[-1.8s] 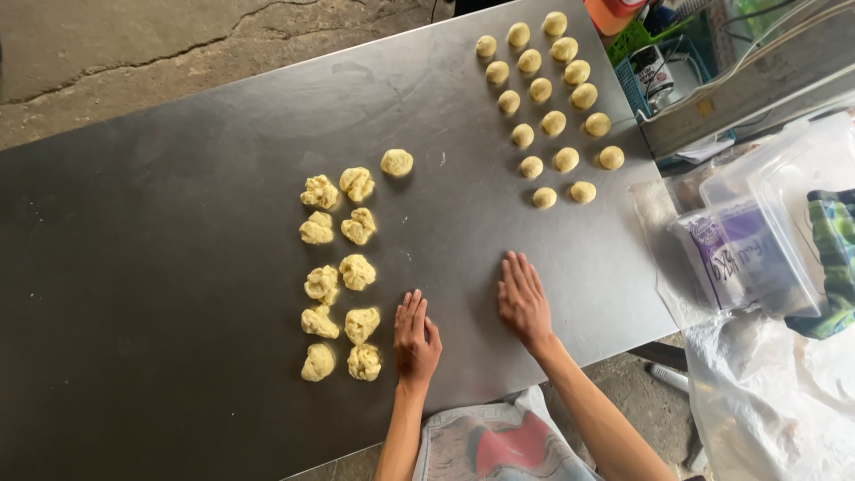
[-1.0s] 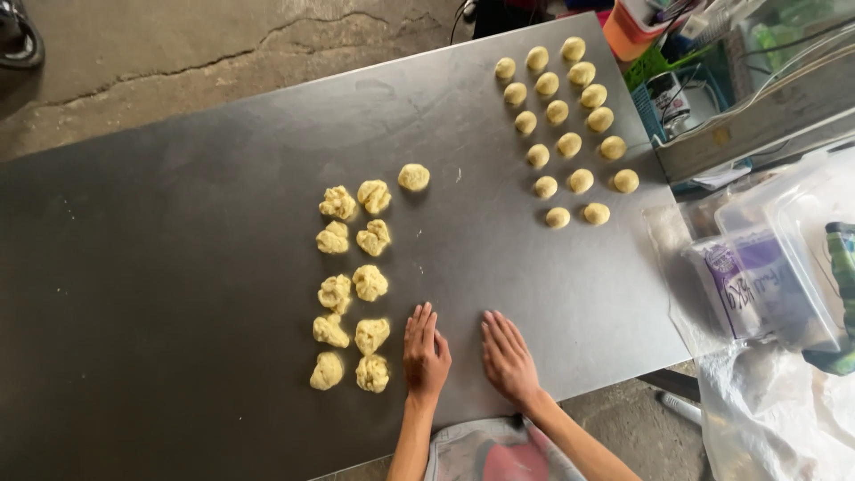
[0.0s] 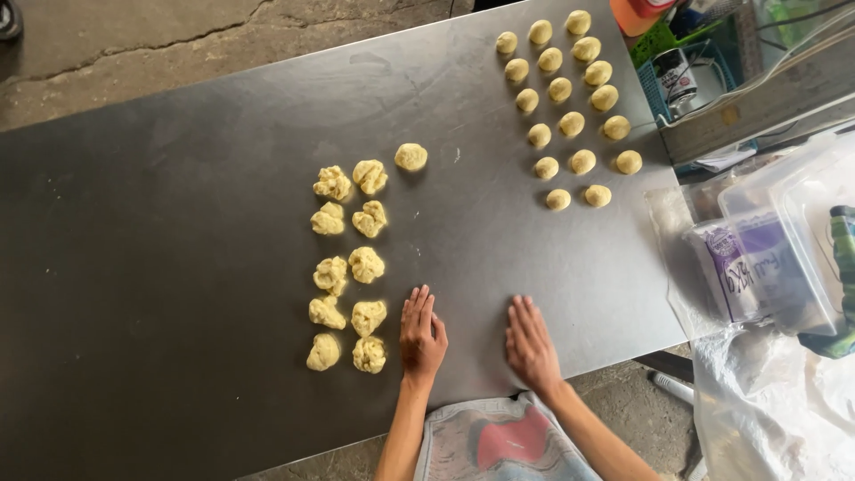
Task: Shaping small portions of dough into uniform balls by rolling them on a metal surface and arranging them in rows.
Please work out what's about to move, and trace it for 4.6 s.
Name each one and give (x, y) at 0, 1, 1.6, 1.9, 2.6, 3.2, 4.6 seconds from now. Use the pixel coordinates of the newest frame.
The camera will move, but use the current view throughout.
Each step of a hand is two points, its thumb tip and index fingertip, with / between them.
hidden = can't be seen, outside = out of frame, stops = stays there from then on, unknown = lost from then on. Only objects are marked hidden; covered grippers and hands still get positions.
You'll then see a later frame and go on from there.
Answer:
right hand: (508, 330)/(508, 309) (521, 289)/(525, 268) (520, 296)/(526, 277) (479, 295)/(479, 276) (483, 264)/(483, 245) (536, 275)/(533, 267) (526, 318)/(540, 291)

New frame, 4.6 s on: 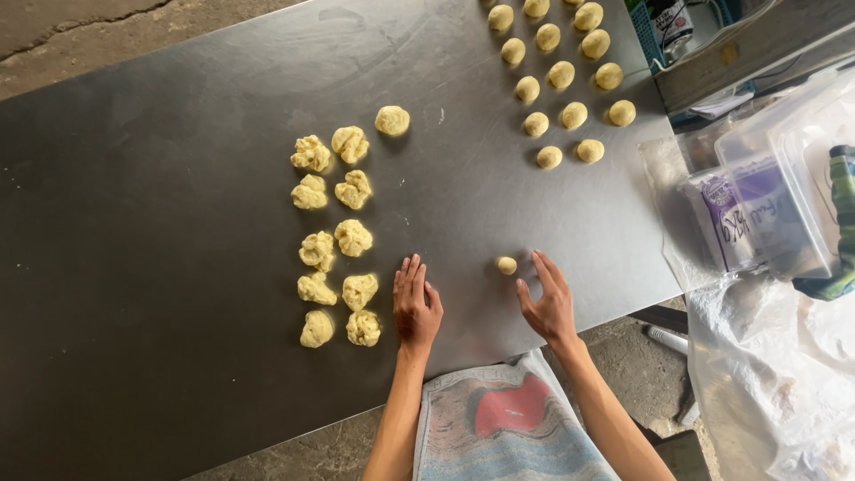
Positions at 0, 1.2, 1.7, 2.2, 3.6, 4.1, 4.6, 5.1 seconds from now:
small smooth dough ball: (506, 266) (510, 261) (494, 228) (472, 85) outside stops
right hand: (520, 282)/(533, 254) (511, 254)/(507, 251) (497, 222)/(489, 218) (475, 76)/(471, 81) (455, 28)/outside (438, 20)/outside (434, 15)/outside (438, 61)/(454, 29)

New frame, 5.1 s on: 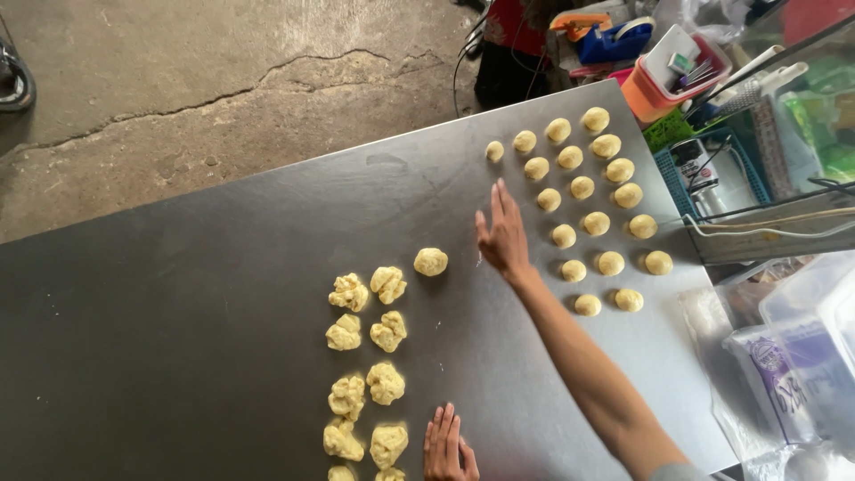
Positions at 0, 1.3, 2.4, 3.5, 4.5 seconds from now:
round yellow dough portion: (430, 262) (426, 258) (534, 419) hidden hidden
right hand: (480, 213)/(495, 185) (418, 275)/(423, 235) (534, 438)/(532, 412) (492, 448)/(497, 425) outside/(522, 469)

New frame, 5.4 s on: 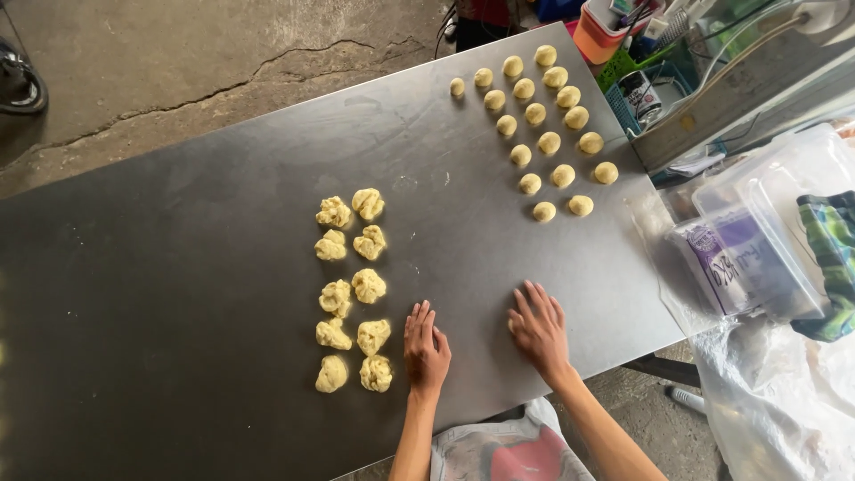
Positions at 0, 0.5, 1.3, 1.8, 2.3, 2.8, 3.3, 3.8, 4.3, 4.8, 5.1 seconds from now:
round yellow dough portion: hidden hidden hidden hidden (522, 342) (525, 325) (521, 311) hidden hidden hidden hidden
right hand: (511, 316)/(515, 295) (514, 298)/(513, 279) (504, 372)/(512, 342) (505, 356)/(510, 329) (524, 350)/(522, 326) (524, 323)/(528, 300) (521, 298)/(522, 279) (488, 294)/(489, 274) (479, 297)/(486, 271) (471, 307)/(473, 282) (501, 362)/(501, 337)

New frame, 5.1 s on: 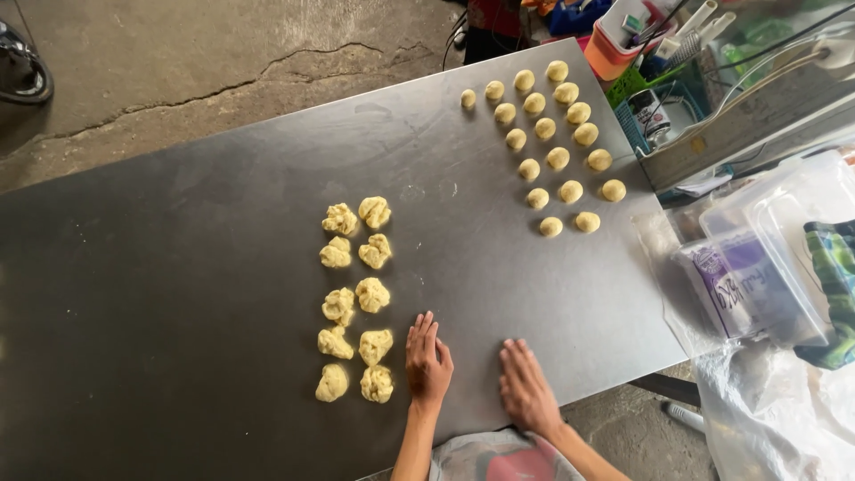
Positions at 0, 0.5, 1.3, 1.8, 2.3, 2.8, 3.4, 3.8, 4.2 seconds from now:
right hand: (504, 378)/(504, 352) (516, 363)/(514, 341) (480, 330)/(480, 305) (479, 335)/(482, 313) (478, 340)/(480, 318) (479, 357)/(483, 332) (475, 343)/(475, 318) (495, 371)/(500, 343) (526, 354)/(533, 331)

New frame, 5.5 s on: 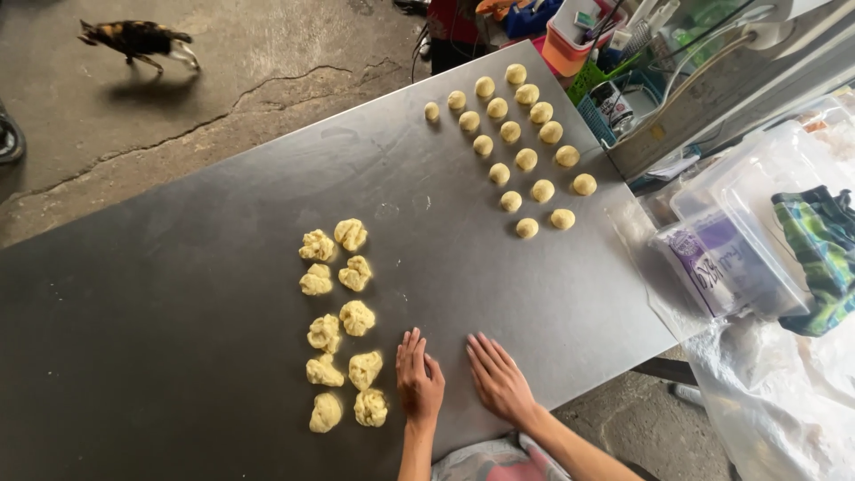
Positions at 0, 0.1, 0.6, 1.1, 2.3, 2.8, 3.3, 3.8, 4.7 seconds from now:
right hand: (473, 370)/(467, 347) (471, 341)/(468, 317) (469, 339)/(471, 315) (470, 355)/(467, 332) (493, 335)/(488, 310) (483, 329)/(484, 305) (482, 332)/(481, 306) (469, 345)/(473, 320) (509, 386)/(510, 360)

